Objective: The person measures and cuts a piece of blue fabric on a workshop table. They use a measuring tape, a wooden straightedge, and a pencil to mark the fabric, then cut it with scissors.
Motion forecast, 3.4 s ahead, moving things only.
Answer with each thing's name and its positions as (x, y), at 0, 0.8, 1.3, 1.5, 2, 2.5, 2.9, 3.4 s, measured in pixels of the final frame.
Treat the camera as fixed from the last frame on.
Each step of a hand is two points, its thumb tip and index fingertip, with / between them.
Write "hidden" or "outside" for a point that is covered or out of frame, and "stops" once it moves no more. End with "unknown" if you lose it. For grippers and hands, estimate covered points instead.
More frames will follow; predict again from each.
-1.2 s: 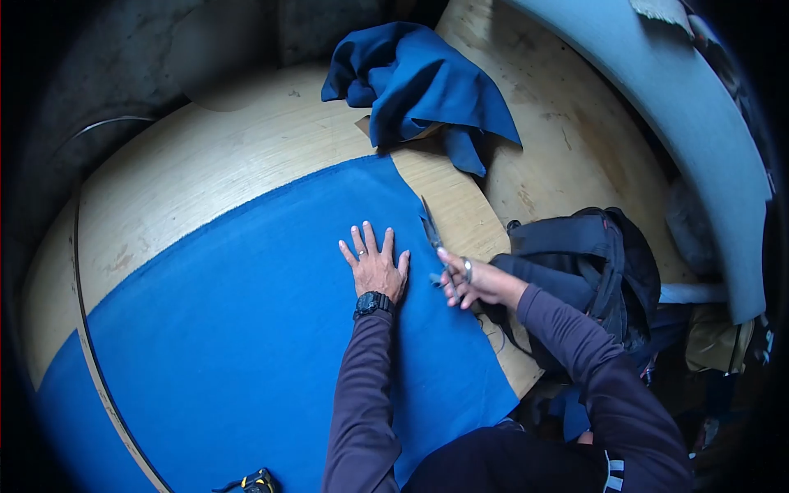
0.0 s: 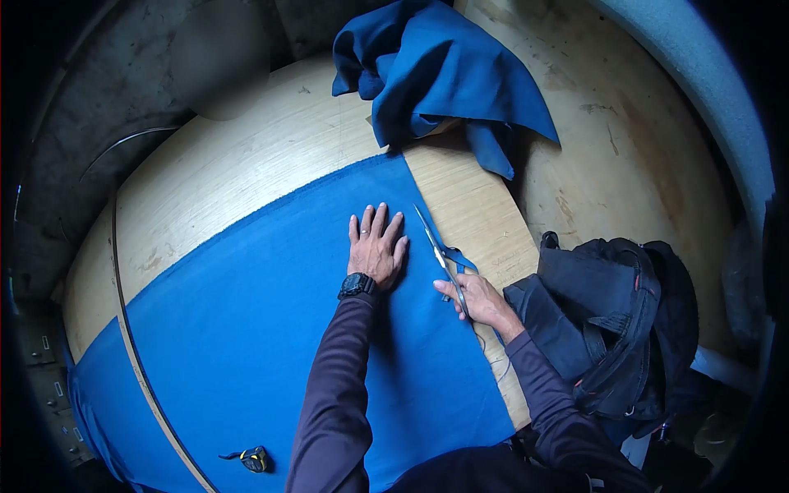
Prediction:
metal tailor's scissors: (440, 258) (434, 246) (428, 236) (430, 236) (425, 226) (418, 213) (416, 209) (414, 204)
right hand: (435, 282)/(455, 303) (428, 270)/(452, 291) (421, 258)/(445, 278) (422, 258)/(446, 279) (416, 249)/(441, 268) (410, 234)/(434, 254) (408, 230)/(432, 249) (406, 222)/(428, 241)

